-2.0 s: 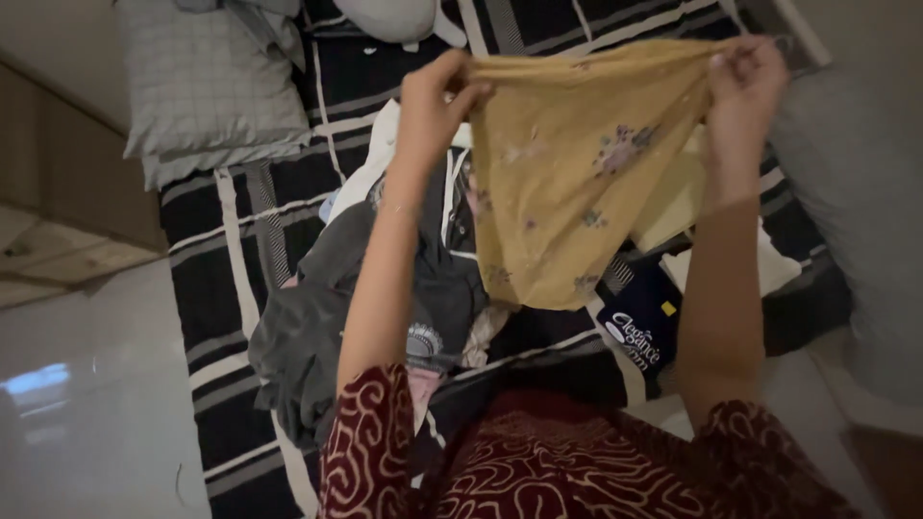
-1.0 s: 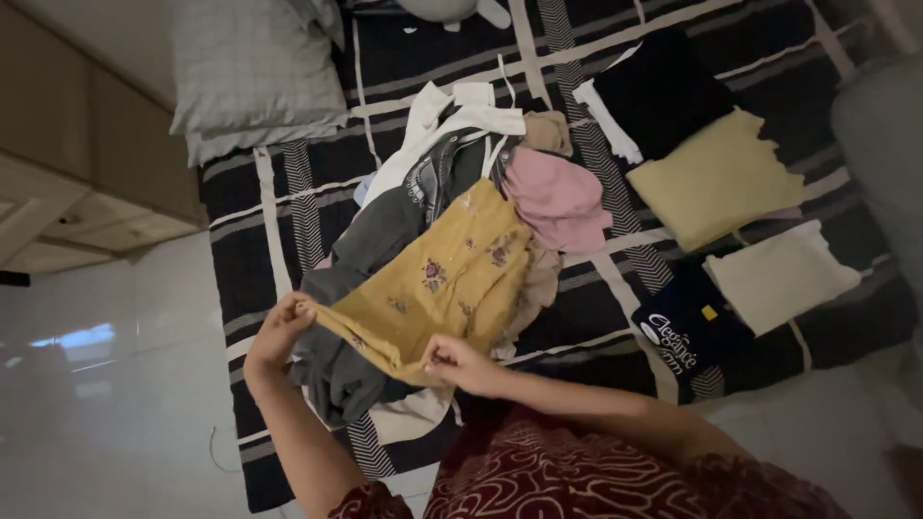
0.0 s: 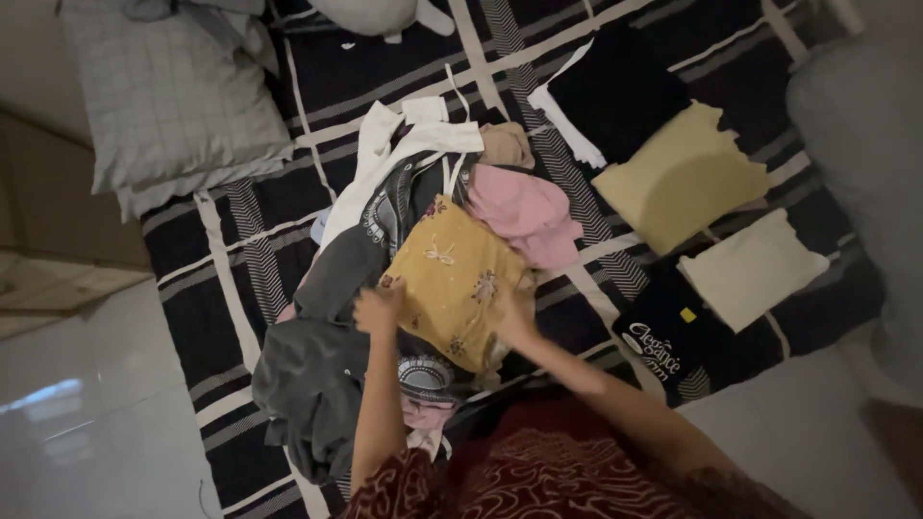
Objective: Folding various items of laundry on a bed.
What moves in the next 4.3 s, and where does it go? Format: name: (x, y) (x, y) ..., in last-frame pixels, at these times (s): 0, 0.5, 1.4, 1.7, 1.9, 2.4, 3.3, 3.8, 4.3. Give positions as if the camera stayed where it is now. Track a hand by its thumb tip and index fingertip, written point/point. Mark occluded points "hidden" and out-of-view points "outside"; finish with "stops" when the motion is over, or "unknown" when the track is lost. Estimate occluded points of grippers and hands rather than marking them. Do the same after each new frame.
yellow floral shorts: (454, 281) (462, 288) (627, 267) (608, 265) (575, 281) (599, 340) (657, 352) (672, 326) (698, 290)
left hand: (400, 282)/(374, 287) (424, 302)/(413, 294) (478, 309)/(461, 294) (517, 305)/(534, 305) (572, 330)/(591, 334) (567, 322)/(589, 336) (606, 363)/(603, 354) (619, 333)/(618, 322) (647, 302)/(645, 291)
right hand: (489, 312)/(494, 282) (426, 365)/(429, 313) (643, 247)/(630, 237) (641, 257)/(624, 244) (618, 277)/(597, 262) (662, 354)/(644, 342) (704, 349)/(691, 332) (733, 333)/(713, 323) (761, 302)/(755, 264)

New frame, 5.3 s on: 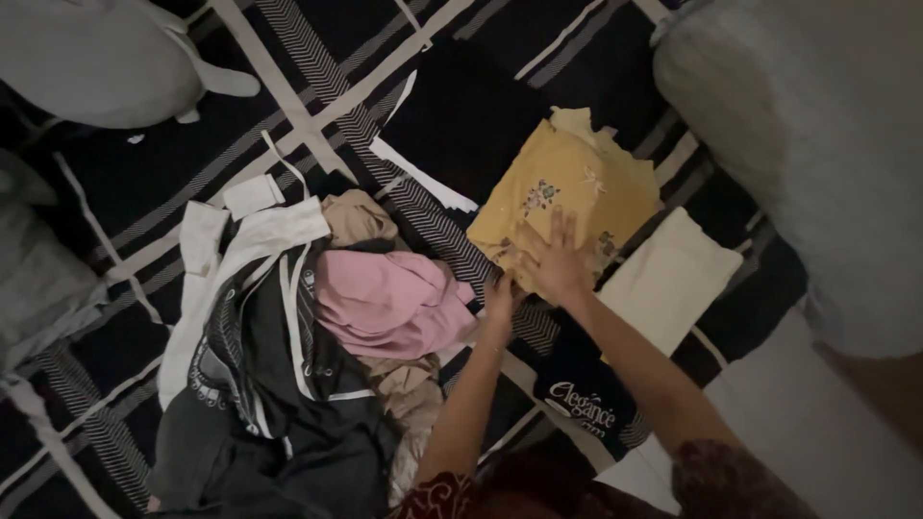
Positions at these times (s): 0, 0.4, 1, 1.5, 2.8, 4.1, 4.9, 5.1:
yellow floral shorts: (565, 205) (575, 207) (564, 217) (560, 240) (506, 297) stops
cream long-sleeved blouse: (410, 458) (410, 458) (410, 458) (410, 458) (410, 458) (410, 458) (355, 447) (323, 461)
dark grey garment with white print and trim: (288, 389) (288, 389) (288, 389) (288, 389) (288, 389) (288, 361) (242, 393) (191, 430)
left hand: (508, 268)/(497, 269) (492, 306)/(483, 293) (442, 420)/(442, 415) (433, 416)/(435, 413) (321, 456)/(272, 441) (312, 470)/(296, 458) outside/(225, 513) outside
right hand: (517, 261)/(522, 221) (532, 262)/(520, 231) (524, 261)/(516, 217) (590, 173)/(576, 170) (452, 383)/(445, 338) (436, 454)/(427, 422) (377, 455)/(359, 446) (352, 469)/(332, 463)

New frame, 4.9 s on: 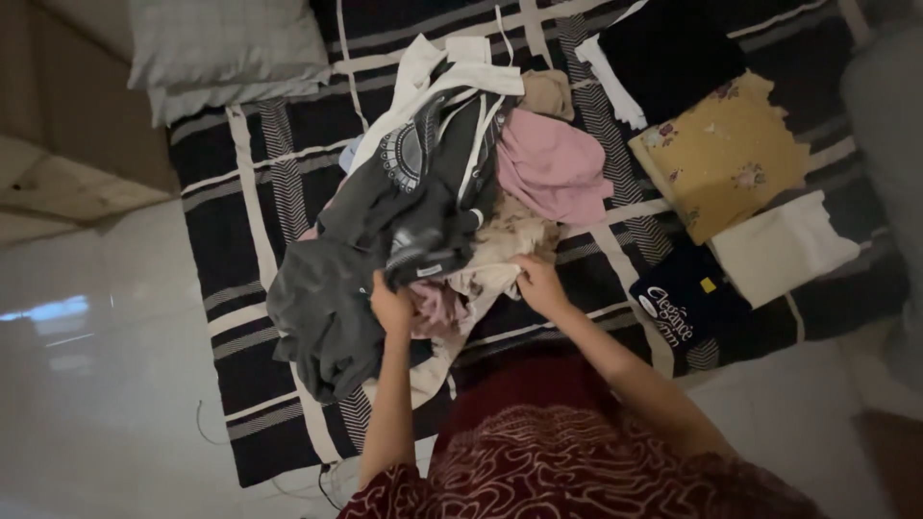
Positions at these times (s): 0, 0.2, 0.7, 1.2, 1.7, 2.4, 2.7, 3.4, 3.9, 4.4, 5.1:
cream long-sleeved blouse: (487, 274) (489, 250) (712, 138) (526, 140) (467, 147) (479, 143) (467, 167) (465, 178) (486, 188) (509, 207) (522, 254)
dark grey garment with white print and trim: (421, 195) (408, 180) (432, 209) (411, 179) stops
left hand: (392, 283)/(381, 268) (378, 256)/(365, 237) (482, 285)/(479, 252) (425, 98)/(431, 64) (245, 103)/(240, 82) (388, 30)/outside (477, 267)/(470, 225) (469, 202)/(458, 196) (480, 209)/(471, 161) (477, 210)/(487, 193) (494, 192)/(506, 186)
right hand: (519, 273)/(510, 259) (530, 245)/(521, 230) (898, 110)/outside (588, 64)/(591, 44) (670, 70)/(682, 43) outside (523, 222)/(514, 181) (556, 184)/(552, 187) (545, 171)/(537, 159) (564, 189)/(550, 185) (527, 222)/(520, 169)

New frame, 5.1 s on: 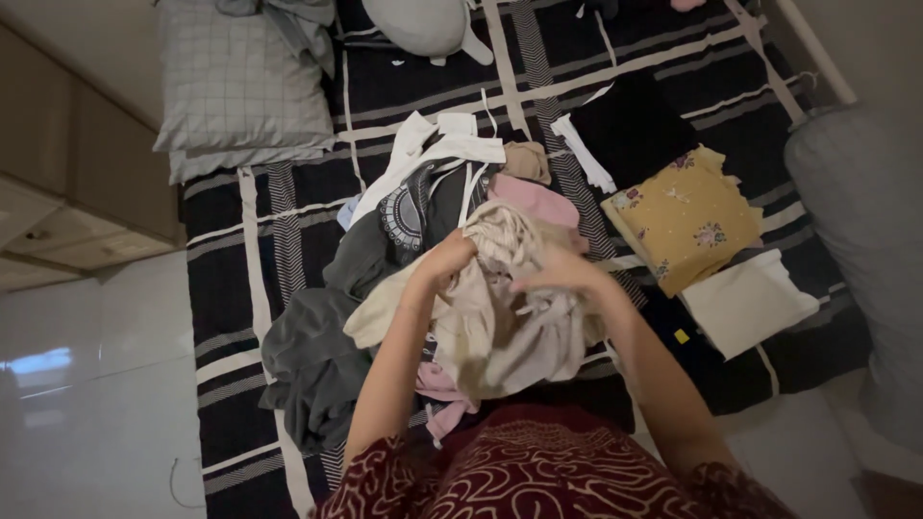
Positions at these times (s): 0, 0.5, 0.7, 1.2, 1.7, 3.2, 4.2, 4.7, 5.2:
cream long-sleeved blouse: (505, 296) (510, 304) (510, 298) (491, 287) (483, 280) (501, 283) (494, 280) stops
left hand: (480, 244)/(490, 240) (478, 250)/(488, 237) (497, 282)/(496, 250) (474, 244)/(484, 238) (459, 229)/(475, 224) (485, 242)/(484, 226) (469, 226)/(475, 218) (483, 240)/(496, 231) (467, 230)/(479, 216)
right hand: (509, 267)/(503, 222) (544, 287)/(536, 249) (556, 249)/(533, 232) (515, 268)/(522, 243) (513, 256)/(518, 257) (573, 209)/(562, 214) (522, 256)/(535, 250) (507, 254)/(508, 244) (531, 244)/(535, 228)

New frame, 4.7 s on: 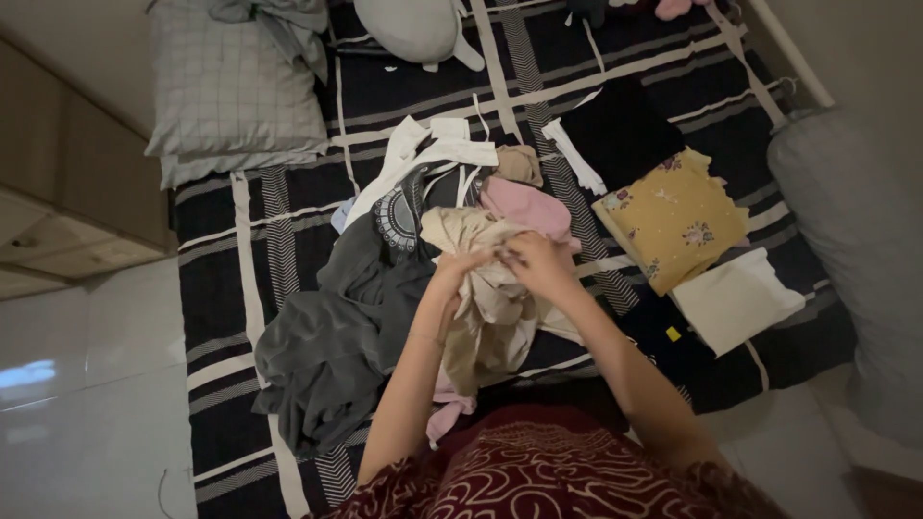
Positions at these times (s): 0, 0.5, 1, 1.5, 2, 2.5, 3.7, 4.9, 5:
cream long-sleeved blouse: (487, 291) (489, 286) (486, 288) (492, 289) (477, 287) (469, 278) (501, 277) stops
left hand: (481, 245)/(494, 236) (465, 235)/(477, 221) (460, 228)/(471, 225) (462, 238)/(468, 224) (332, 247)/(322, 265) (438, 222)/(435, 192) (481, 201)/(480, 198) (487, 229)/(500, 222) (476, 223)/(490, 220)
right hand: (504, 259)/(505, 248) (528, 249)/(532, 233) (499, 285)/(494, 279) (550, 234)/(548, 223) (797, 188)/(800, 183) (529, 197)/(530, 188) (540, 226)/(574, 196) (536, 226)/(547, 204) (541, 225)/(557, 218)

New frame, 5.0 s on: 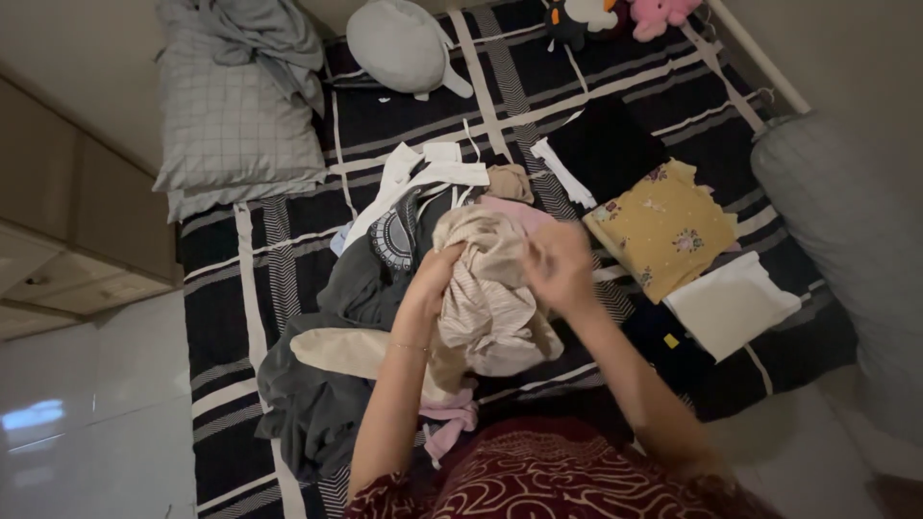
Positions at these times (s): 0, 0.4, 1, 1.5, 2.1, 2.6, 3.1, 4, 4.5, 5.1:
cream long-sleeved blouse: (483, 296) (475, 300) (481, 314) (476, 302) (499, 308) (495, 280) (482, 324) (488, 329) (486, 316) (488, 320)
left hand: (464, 243)/(478, 239) (442, 260)/(425, 238) (523, 302)/(514, 281) (485, 273)/(480, 270) (499, 259)/(492, 245) (454, 251)/(454, 234) (466, 273)/(463, 251) (504, 293)/(503, 286) (461, 252)/(464, 246) (475, 262)/(472, 261)
right hand: (524, 241)/(539, 233) (570, 226)/(570, 221) (547, 248)/(545, 257) (522, 253)/(525, 243) (540, 251)/(538, 246) (535, 236)/(535, 230) (501, 274)/(501, 266) (526, 259)/(525, 258) (574, 239)/(575, 240) (505, 264)/(502, 245)

